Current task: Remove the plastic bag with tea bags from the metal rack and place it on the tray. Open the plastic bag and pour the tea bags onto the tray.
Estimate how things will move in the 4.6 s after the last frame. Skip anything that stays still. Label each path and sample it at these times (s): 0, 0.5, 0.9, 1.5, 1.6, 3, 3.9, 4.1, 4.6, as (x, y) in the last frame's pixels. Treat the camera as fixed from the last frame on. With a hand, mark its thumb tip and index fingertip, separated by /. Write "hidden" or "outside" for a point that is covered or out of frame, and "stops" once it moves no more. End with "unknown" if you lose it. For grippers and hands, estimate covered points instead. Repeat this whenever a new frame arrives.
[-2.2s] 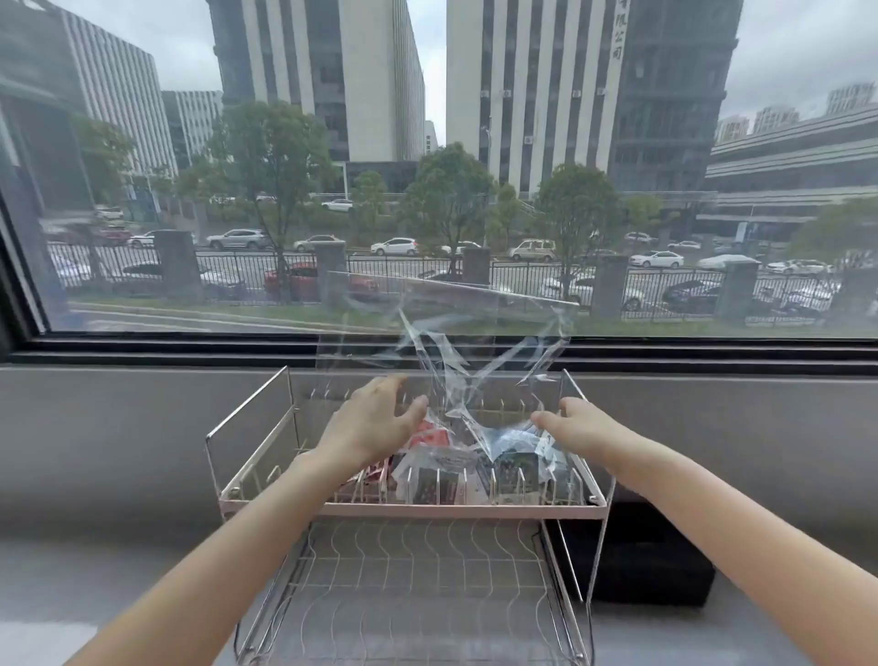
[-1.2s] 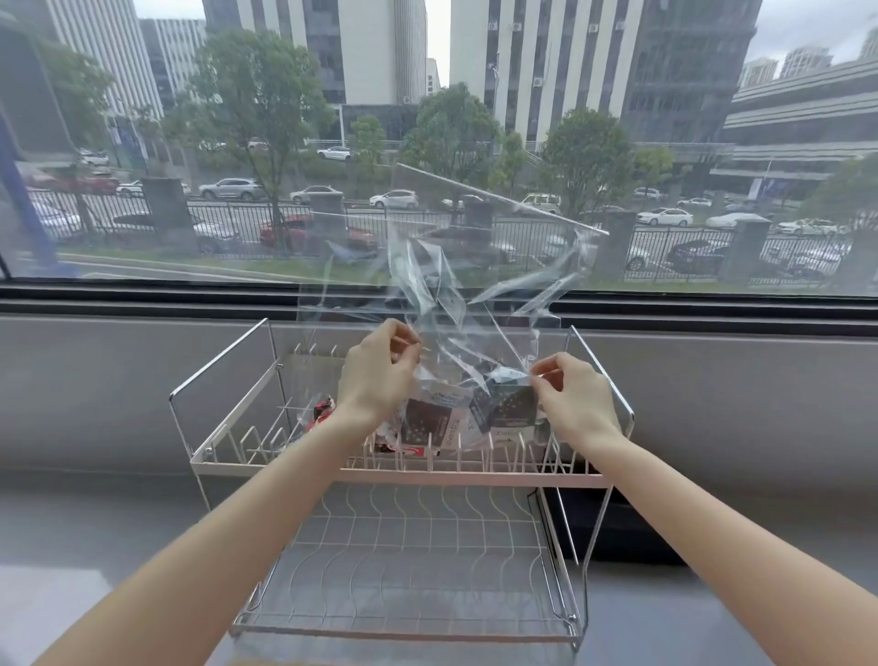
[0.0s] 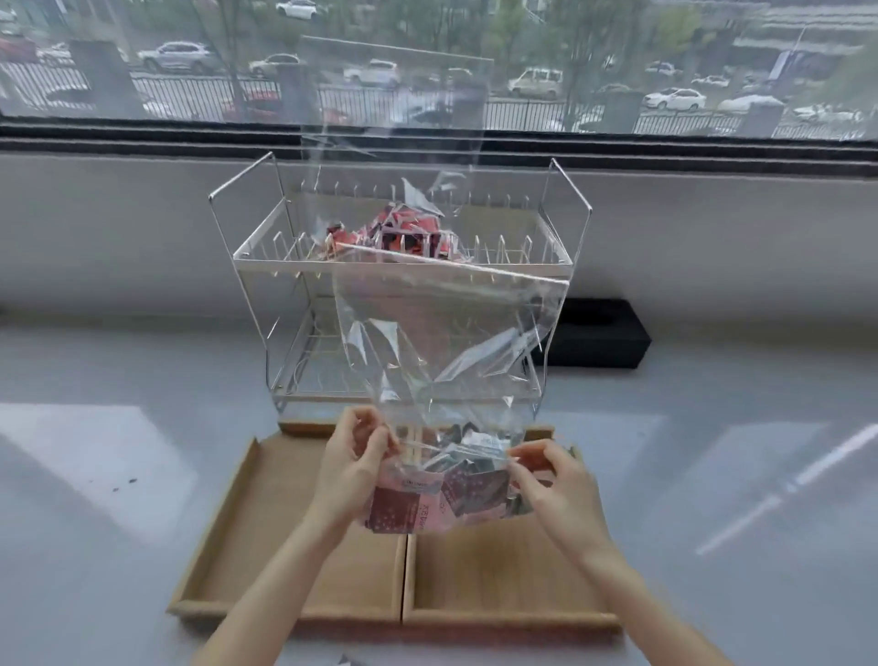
clear plastic bag for green tea bags: (446, 405) (433, 447) (439, 452) (428, 458) (428, 457) (424, 464) (421, 462) (419, 459) (406, 441)
bunch of green and white tea bags: (442, 490) (430, 526) (435, 532) (429, 535) (429, 534) (420, 513) (416, 520) (418, 516) (412, 506)
left hand: (386, 426)/(391, 426) (407, 452)/(399, 411) (389, 425)/(398, 423) (372, 355)/(390, 340) (369, 342)/(393, 332) (405, 359)/(417, 341) (375, 351)/(386, 353) (370, 346)/(384, 348) (333, 331)/(346, 333)
right hand: (504, 461)/(506, 457) (491, 503)/(494, 497) (489, 392)/(493, 357) (466, 342)/(462, 337) (468, 335)/(465, 333) (407, 355)/(422, 324) (473, 286)/(471, 281) (426, 341)/(444, 299) (443, 324)/(447, 295)

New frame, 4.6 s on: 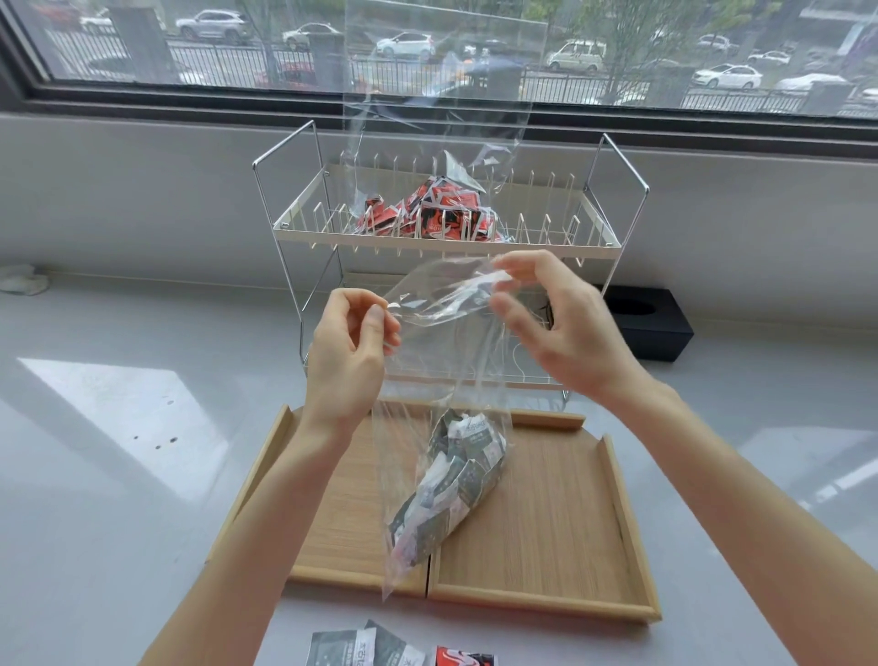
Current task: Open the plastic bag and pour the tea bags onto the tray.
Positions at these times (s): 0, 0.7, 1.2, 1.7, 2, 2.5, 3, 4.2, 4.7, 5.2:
clear plastic bag for green tea bags: (444, 419) (449, 386) (446, 377) (450, 380) (462, 374) (474, 370) (455, 371) (481, 441) (530, 518) (579, 557)
bunch of green and white tea bags: (450, 483) (445, 464) (441, 461) (442, 463) (447, 461) (446, 461) (442, 457) (479, 514) (522, 568) (554, 577)
left hand: (376, 304)/(391, 306) (362, 277)/(371, 281) (349, 279)/(359, 281) (344, 284)/(354, 289) (343, 283)/(352, 288) (343, 285)/(352, 290) (331, 288)/(341, 288) (429, 474)/(413, 478) (480, 529)/(449, 526) (530, 566)/(488, 585)
right hand: (489, 302)/(493, 272) (513, 284)/(519, 270) (538, 265)/(547, 271) (557, 286)/(566, 284) (569, 275)/(562, 282) (628, 230)/(597, 220) (587, 383)/(543, 363) (539, 475)/(550, 491) (609, 533)/(607, 551) (676, 568)/(689, 599)

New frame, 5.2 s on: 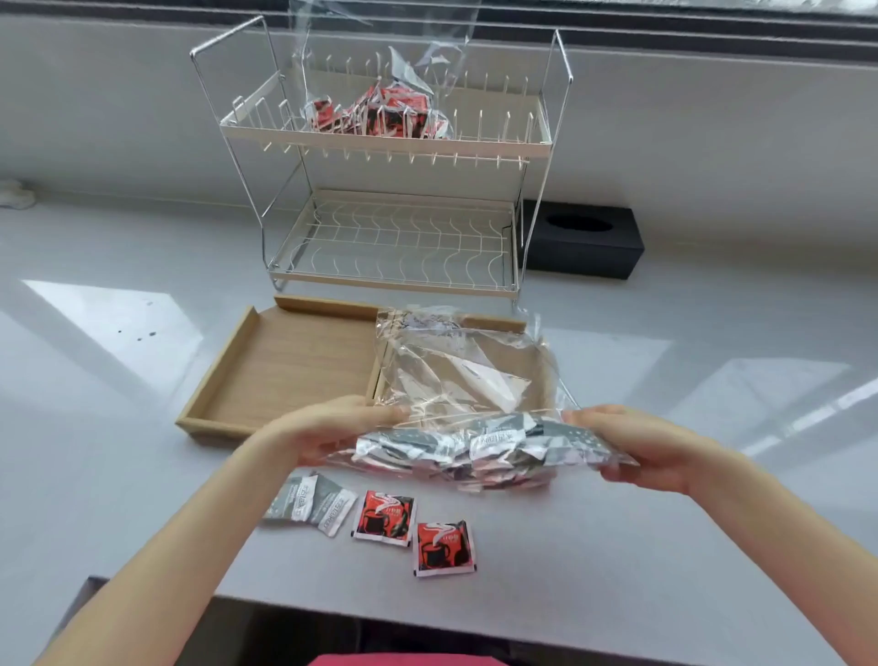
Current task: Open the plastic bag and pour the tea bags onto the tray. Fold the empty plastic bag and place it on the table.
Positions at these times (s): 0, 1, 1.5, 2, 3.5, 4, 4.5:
clear plastic bag for green tea bags: (473, 409) (480, 302) (478, 258) (474, 151) (427, 368) (425, 369) (414, 353)
bunch of green and white tea bags: (480, 450) (465, 351) (462, 344) (466, 353) stops
left hand: (426, 410)/(403, 436) (358, 260)/(379, 244) (341, 173)/(354, 167) (295, 4)/(300, 12) (336, 434)/(325, 407) (326, 353)/(308, 361) (336, 311)/(332, 289)
right hand: (554, 419)/(555, 437) (602, 297)/(572, 280) (614, 193)/(597, 196) (654, 53)/(635, 57) (514, 429)/(506, 397) (522, 342)/(525, 333) (500, 329)/(514, 317)

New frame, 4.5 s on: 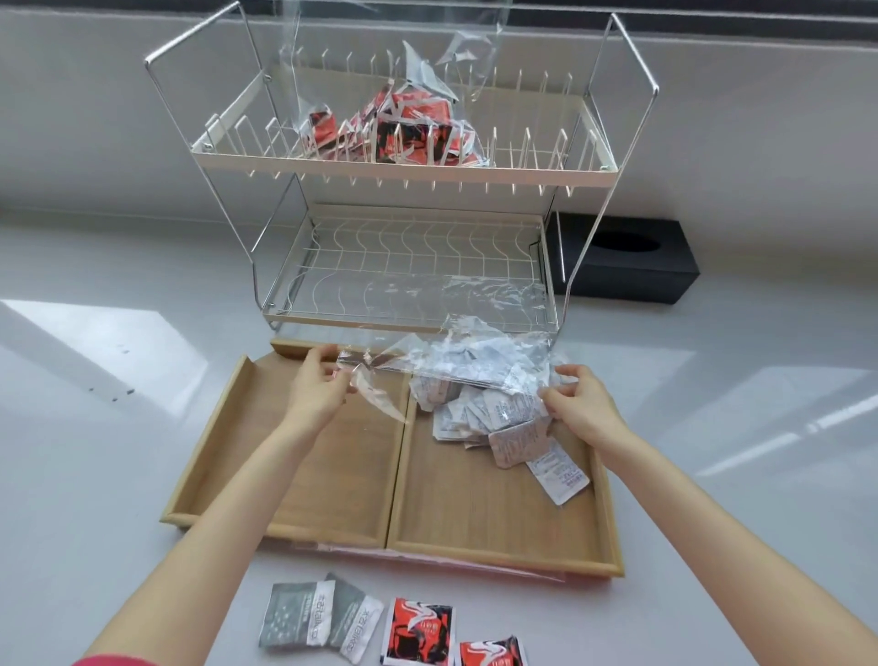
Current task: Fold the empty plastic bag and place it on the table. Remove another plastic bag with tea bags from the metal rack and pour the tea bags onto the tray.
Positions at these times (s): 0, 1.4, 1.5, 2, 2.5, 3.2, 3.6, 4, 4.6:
clear plastic bag for green tea bags: (442, 419) (713, 382) (717, 382) (672, 390) (652, 378) (660, 373) stops
left hand: (346, 371)/(340, 340) (605, 307)/(609, 318) (614, 309)/(611, 310) (594, 321)/(586, 309) (600, 325)/(582, 298) (597, 351)/(578, 318) (515, 291)/(494, 249) (403, 154)/(386, 112) (298, 52)/(270, 24)
right hand: (543, 387)/(556, 367) outside outside (770, 321)/(756, 324) (733, 331)/(743, 303) (694, 366)/(682, 321) (631, 313)/(624, 245) (553, 170)/(552, 97) (468, 70)/(508, 56)

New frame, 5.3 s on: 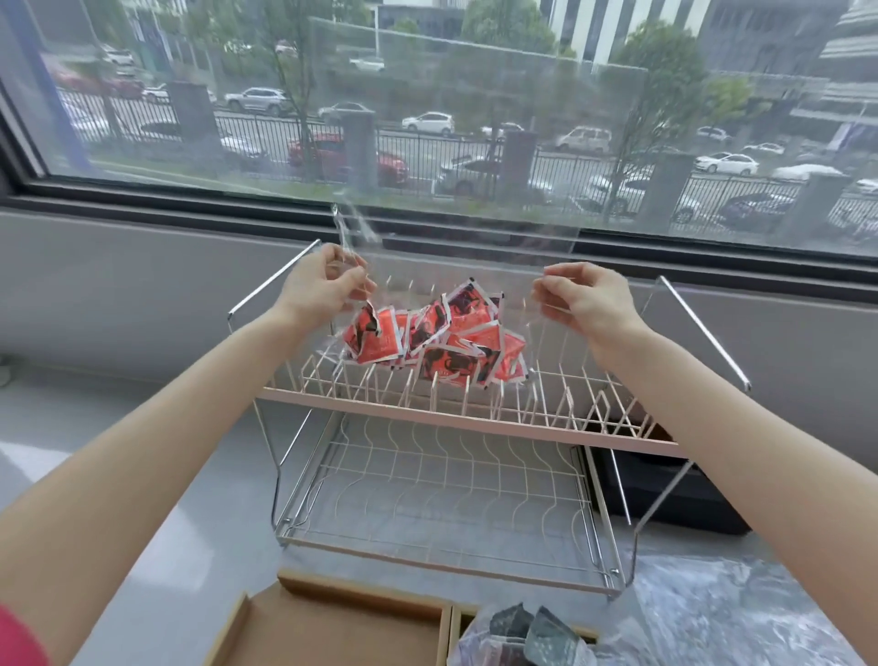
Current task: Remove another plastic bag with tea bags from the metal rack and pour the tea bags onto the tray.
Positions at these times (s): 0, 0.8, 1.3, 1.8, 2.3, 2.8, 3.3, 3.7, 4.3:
clear plastic bag of red tea bags: (450, 275) (530, 445) outside outside outside outside outside outside outside
left hand: (362, 268)/(366, 267) (342, 409)/(360, 431) outside outside (482, 612)/(497, 621) (542, 660)/(557, 663) outside outside (501, 611)/(529, 648)
right hand: (540, 281)/(544, 273) (756, 411)/(754, 415) outside outside (864, 648)/(848, 560) outside/(501, 584) outside/(512, 645) (561, 642)/(539, 610) outside/(584, 558)

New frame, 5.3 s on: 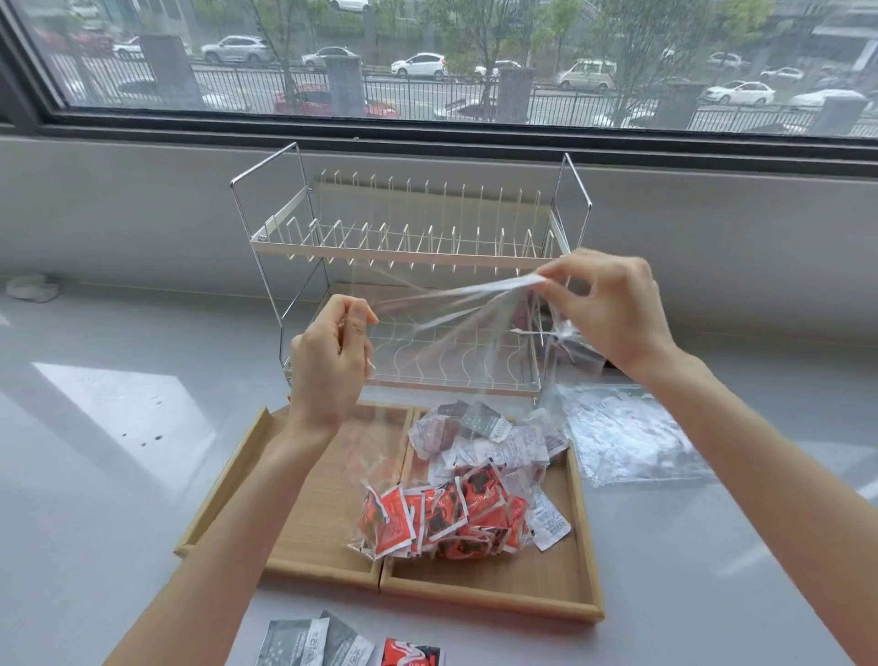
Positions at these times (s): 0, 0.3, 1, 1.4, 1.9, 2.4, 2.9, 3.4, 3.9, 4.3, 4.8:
clear plastic bag of red tea bags: (453, 439) (449, 436) (452, 434) (453, 437) (444, 445) (442, 458) (389, 464) (327, 515) (311, 498) (298, 493) (289, 472)
left hand: (352, 299)/(370, 323) (336, 299)/(358, 323) (329, 301)/(350, 325) (323, 294)/(345, 318) (353, 380)/(360, 338) (397, 497)/(387, 480) (324, 480)/(318, 484) (258, 525)/(274, 554) (219, 515)/(240, 519) (211, 492)/(234, 498) (202, 465)/(224, 443)
right hand: (527, 277)/(529, 277) (503, 353)/(527, 294) (565, 289)/(555, 283) (584, 297)/(565, 302) (497, 479)/(495, 451) (494, 482)/(492, 477) (456, 463)/(458, 489) (411, 510)/(409, 546) (392, 480)/(378, 503) (372, 503)/(359, 519) (377, 446)/(370, 437)

